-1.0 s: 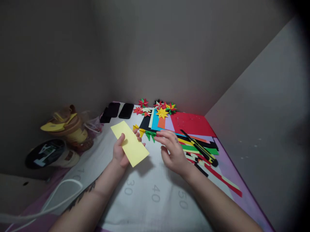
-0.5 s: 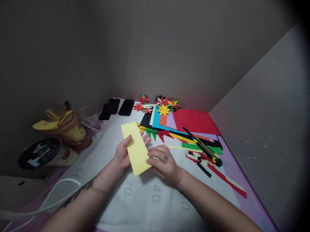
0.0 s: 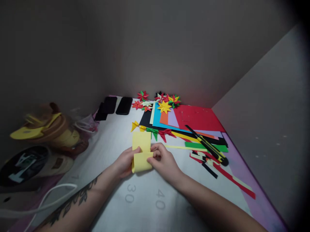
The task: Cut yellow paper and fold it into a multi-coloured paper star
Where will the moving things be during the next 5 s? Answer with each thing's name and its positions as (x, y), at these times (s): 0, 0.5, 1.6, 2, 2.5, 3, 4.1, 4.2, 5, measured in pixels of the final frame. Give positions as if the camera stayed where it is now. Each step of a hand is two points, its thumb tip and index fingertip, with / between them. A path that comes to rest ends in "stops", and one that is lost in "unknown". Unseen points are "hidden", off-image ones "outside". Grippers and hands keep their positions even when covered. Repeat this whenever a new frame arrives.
left hand: (142, 147)/(149, 147) (148, 157)/(152, 150) (144, 152)/(139, 162) unknown
right hand: (150, 159)/(151, 152) (150, 157)/(153, 150) (154, 149)/(157, 153) (154, 150)/(158, 154) (155, 154)/(158, 158) (156, 153)/(158, 158) (154, 152)/(152, 155) (154, 153)/(152, 155) (149, 172)/(143, 172)

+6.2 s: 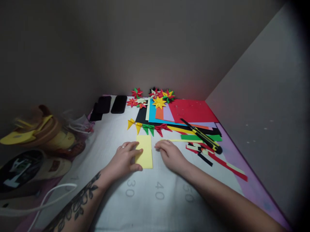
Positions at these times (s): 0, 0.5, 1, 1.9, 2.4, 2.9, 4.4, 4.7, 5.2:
left hand: (143, 169)/(143, 150) (133, 152)/(134, 145) (135, 154)/(135, 148) (139, 159)/(141, 152) (141, 166)/(142, 150) (141, 167)/(141, 150) (136, 150)/(135, 153) stops
right hand: (163, 150)/(154, 148) (152, 155)/(147, 152) (151, 155)/(146, 154) (149, 158)/(145, 153) (141, 169)/(142, 150) (150, 142)/(147, 135) (146, 147)/(151, 153) (146, 148)/(151, 154) (149, 146)/(151, 151)

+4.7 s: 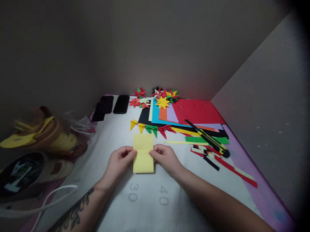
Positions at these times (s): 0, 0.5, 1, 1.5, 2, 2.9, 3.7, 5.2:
pale yellow paper sheet: (143, 153) (144, 151) (147, 156) (146, 157) (145, 152) (144, 152) (144, 145) (149, 149)
left hand: (137, 151)/(136, 153) (137, 152)/(137, 153) (134, 160)/(139, 158) (138, 165)/(138, 167) (138, 159)/(136, 167) (138, 159)/(139, 159) (143, 142)/(142, 146) (143, 146)/(144, 151)
right hand: (149, 151)/(155, 157) (152, 149)/(154, 154) (157, 155)/(152, 158) (156, 160)/(152, 162) (153, 155)/(156, 159) (152, 154)/(155, 158) (155, 148)/(155, 145) (156, 152)/(154, 152)

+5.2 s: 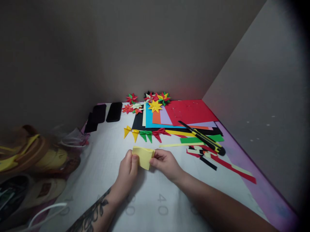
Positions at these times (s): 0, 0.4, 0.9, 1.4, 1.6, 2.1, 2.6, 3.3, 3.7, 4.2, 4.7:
pale yellow paper sheet: (143, 157) (143, 156) (144, 157) (144, 158) (144, 158) (142, 156) (147, 154) (148, 160) (148, 162) (145, 166) (144, 164)
left hand: (136, 154)/(139, 159) (136, 155)/(138, 159) (136, 155)/(136, 162) (137, 156)/(136, 162) (138, 155)/(137, 162) (134, 153)/(134, 161) (143, 157)/(144, 159) (141, 160)/(140, 155) (142, 162)/(142, 162) (141, 158)/(140, 162) (138, 157)/(138, 161)
right hand: (149, 160)/(148, 159) (150, 156)/(150, 161) (153, 155)/(152, 151) (152, 157)/(153, 158) (153, 157)/(153, 160) (151, 159)/(152, 146) (151, 156)/(154, 158) (153, 160)/(155, 162) (154, 164)/(152, 165) (150, 167)/(149, 168) (150, 161)/(147, 163)

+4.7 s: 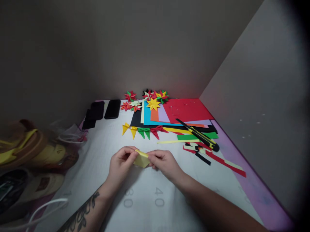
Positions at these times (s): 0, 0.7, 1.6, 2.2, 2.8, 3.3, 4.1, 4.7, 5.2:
pale yellow paper sheet: (142, 159) (142, 158) (145, 161) (145, 161) (145, 161) (145, 163) (138, 164) (144, 153) (142, 157)
left hand: (137, 152)/(136, 156) (134, 148)/(132, 153) (134, 151)/(132, 157) (141, 161)/(143, 163) (143, 164)/(146, 165) (142, 161)/(142, 163) (135, 150)/(132, 146) (139, 155)/(137, 145) (141, 158)/(140, 159)
right hand: (148, 156)/(145, 158) (153, 156)/(151, 149) (154, 155)/(152, 154) (148, 159)/(144, 158) (147, 161)/(143, 164) (148, 161)/(147, 169) (150, 160)/(152, 166) (150, 152)/(153, 156) (149, 158)/(150, 161)

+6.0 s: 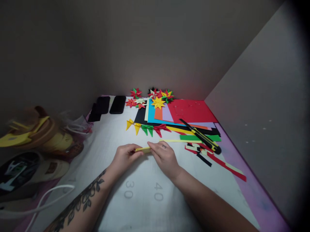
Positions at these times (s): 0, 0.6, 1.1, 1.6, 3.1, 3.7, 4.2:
pale yellow paper sheet: (143, 150) (143, 151) (144, 150) (144, 153) (143, 157) stops
left hand: (142, 152)/(142, 151) (137, 154)/(141, 150) (138, 150)/(136, 153) (142, 153)/(141, 142) (142, 149)/(146, 150) (145, 152)/(149, 151) (143, 149)/(143, 150)
right hand: (153, 150)/(146, 143) (154, 150)/(146, 145) (152, 147)/(152, 138) (151, 148)/(154, 142) (151, 154)/(149, 157) (152, 154)/(151, 157) (149, 154)/(147, 156)

